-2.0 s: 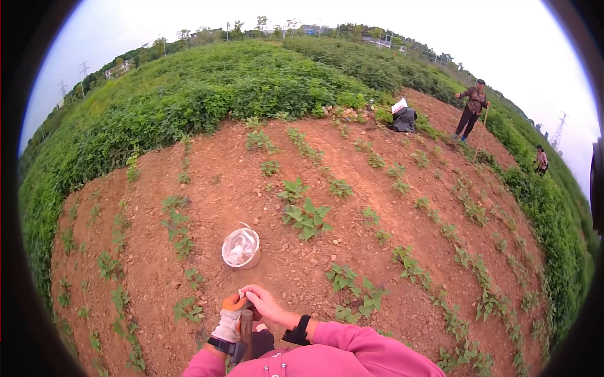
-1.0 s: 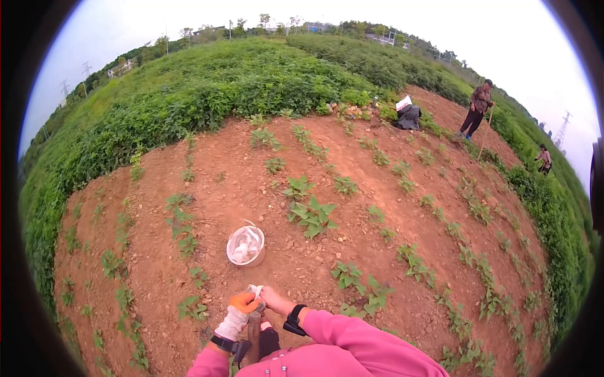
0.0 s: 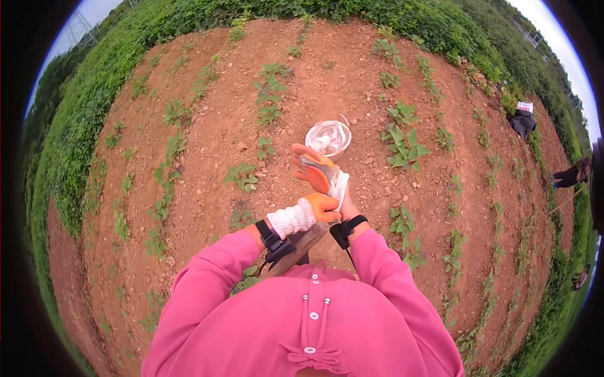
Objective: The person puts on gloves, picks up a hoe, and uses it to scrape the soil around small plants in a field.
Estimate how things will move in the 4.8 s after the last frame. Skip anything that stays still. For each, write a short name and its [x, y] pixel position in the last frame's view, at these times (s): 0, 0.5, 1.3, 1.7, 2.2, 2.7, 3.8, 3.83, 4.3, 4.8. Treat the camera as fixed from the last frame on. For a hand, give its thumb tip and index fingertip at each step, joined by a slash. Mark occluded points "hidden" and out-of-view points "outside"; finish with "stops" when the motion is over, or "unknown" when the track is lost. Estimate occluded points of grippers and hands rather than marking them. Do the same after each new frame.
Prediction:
wooden-handled hoe: [294, 253] [287, 251] [286, 255] [291, 249] [282, 242] [295, 255] [257, 292] [257, 292] [247, 294] [250, 299]
left hand: [339, 217]/[329, 213] [330, 205]/[322, 204] [328, 229]/[321, 226] [328, 223]/[322, 222] [312, 217]/[309, 216] [332, 232]/[326, 237] [244, 283]/[240, 287] [244, 287]/[242, 292] [242, 292]/[241, 290] [239, 296]/[239, 294]
right hand: [319, 159]/[304, 148] [316, 181]/[315, 166] [307, 223]/[296, 201] [312, 179]/[317, 162] [337, 174]/[339, 158] [330, 171]/[320, 162] [293, 249]/[285, 242] [295, 248]/[288, 241] [296, 252]/[284, 238] [322, 240]/[297, 229]

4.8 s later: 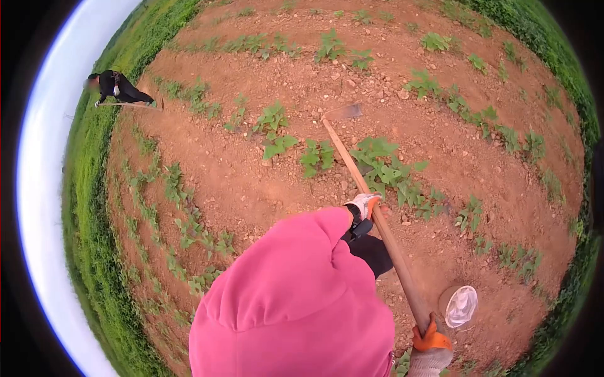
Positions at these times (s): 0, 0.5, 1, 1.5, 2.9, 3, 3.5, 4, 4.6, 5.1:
wooden-handled hoe: [377, 219] [362, 217] [306, 177] [306, 170] [322, 175] [324, 185] [337, 222] [342, 240] [349, 194] [377, 228]
left hand: [377, 197]/[378, 194] [361, 194]/[362, 189] [307, 161]/[309, 159] [304, 149]/[306, 149] [317, 149]/[319, 148] [321, 162]/[323, 160] [352, 234]/[352, 232] [353, 263]/[355, 259] [344, 166]/[344, 166] [373, 200]/[374, 199]
right hand: [415, 334]/[435, 314] [390, 339]/[412, 324] [335, 301]/[354, 296] [323, 267]/[345, 266] [346, 301]/[369, 294] [351, 325]/[373, 317] outside outside [380, 341]/[395, 335] outside/[395, 375]

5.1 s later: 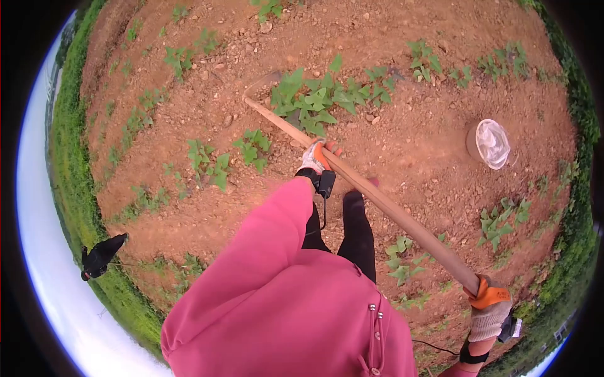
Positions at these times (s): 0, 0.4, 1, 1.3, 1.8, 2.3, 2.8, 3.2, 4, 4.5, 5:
wooden-handled hoe: [340, 168] [392, 193] [311, 160] [278, 137] [327, 133] [399, 126] [478, 155] [467, 164] [334, 112] [388, 117] [441, 153]
left hand: [317, 143]/[317, 140] [395, 184]/[392, 179] [279, 143]/[283, 141] [243, 128]/[245, 128] [290, 128]/[293, 127] [349, 114]/[354, 117] [454, 141]/[449, 139] [492, 167]/[488, 163] [277, 107]/[282, 107] [343, 112]/[346, 111] [423, 151]/[424, 145]
right hand: [469, 297]/[479, 279] [520, 339]/[532, 319] [472, 236]/[479, 220] [430, 197]/[433, 184] [485, 188]/[490, 170] [531, 215]/[533, 194] [567, 274]/[573, 253] [565, 290]/[569, 280] [481, 168]/[485, 148] [545, 208]/[545, 185] [587, 237]/[591, 217]

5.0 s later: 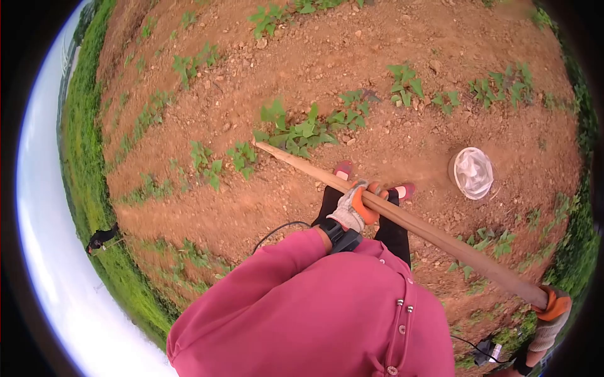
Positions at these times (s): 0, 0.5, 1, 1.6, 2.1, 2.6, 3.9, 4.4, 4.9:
wooden-handled hoe: [363, 196] [313, 156] [389, 152] [471, 178] [490, 195] [491, 190] [522, 163] [503, 137] [497, 137]
left hand: [360, 187]/[363, 182] [282, 138]/[288, 138] [347, 127]/[350, 128] [435, 147]/[438, 149] [480, 183]/[476, 179] [484, 180]/[482, 177] [520, 172]/[513, 166] [492, 126]/[494, 125] [500, 131]/[499, 132]
right hand: [534, 308]/[545, 288] [459, 230]/[467, 209] [500, 247]/[511, 232] [532, 294]/[543, 276] [545, 316]/[554, 301] [533, 303]/[540, 296] unknown

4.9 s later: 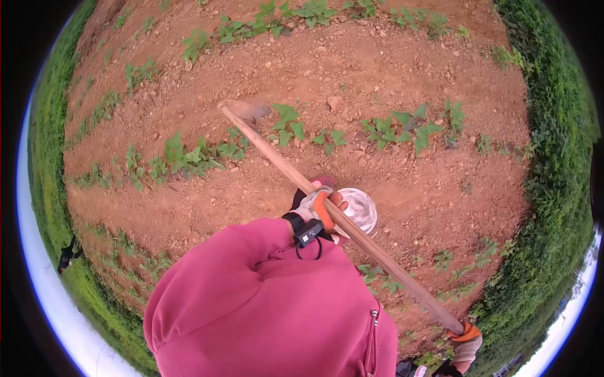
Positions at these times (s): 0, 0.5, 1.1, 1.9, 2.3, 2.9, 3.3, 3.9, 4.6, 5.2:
wooden-handled hoe: [316, 196] [324, 162] [420, 193] [428, 207] [429, 187] [482, 227] [484, 218] [482, 175] [498, 209] [484, 168]
left hand: [325, 190]/[325, 190] [291, 123]/[292, 122] [399, 164]/[396, 159] [410, 187]/[408, 188] [389, 148]/[390, 147] [461, 207]/[460, 205] [463, 198]/[462, 198] [446, 146]/[445, 146] [496, 202]/[494, 200] [446, 138]/[443, 138]
right hand: [448, 332]/[458, 324] [424, 271]/[436, 259] [482, 309]/[490, 296] [495, 299]/[502, 289] [475, 280]/[482, 269] [515, 304]/[521, 292] [525, 282]/[531, 274] [524, 253]/[527, 242] [535, 298]/[538, 287] [524, 240]/[527, 232]

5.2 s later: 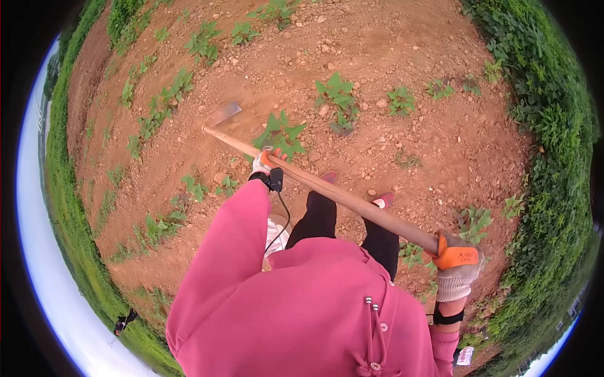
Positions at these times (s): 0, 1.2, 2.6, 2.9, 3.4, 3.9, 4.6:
wooden-handled hoe: [297, 173] [444, 188] [491, 179] [480, 151] [473, 108] [514, 134] [521, 142]
left hand: [270, 152]/[272, 151] [427, 175]/[426, 173] [457, 167]/[458, 165] [438, 134]/[439, 134] [427, 98]/[427, 99] [497, 127]/[494, 125] [504, 124]/[499, 120]
right hand: [434, 255]/[444, 236] [547, 251]/[552, 238] [562, 256]/[566, 244] [553, 232]/[556, 220] [564, 188]/[566, 177] [580, 220]/[583, 211] [553, 237]/[555, 233]

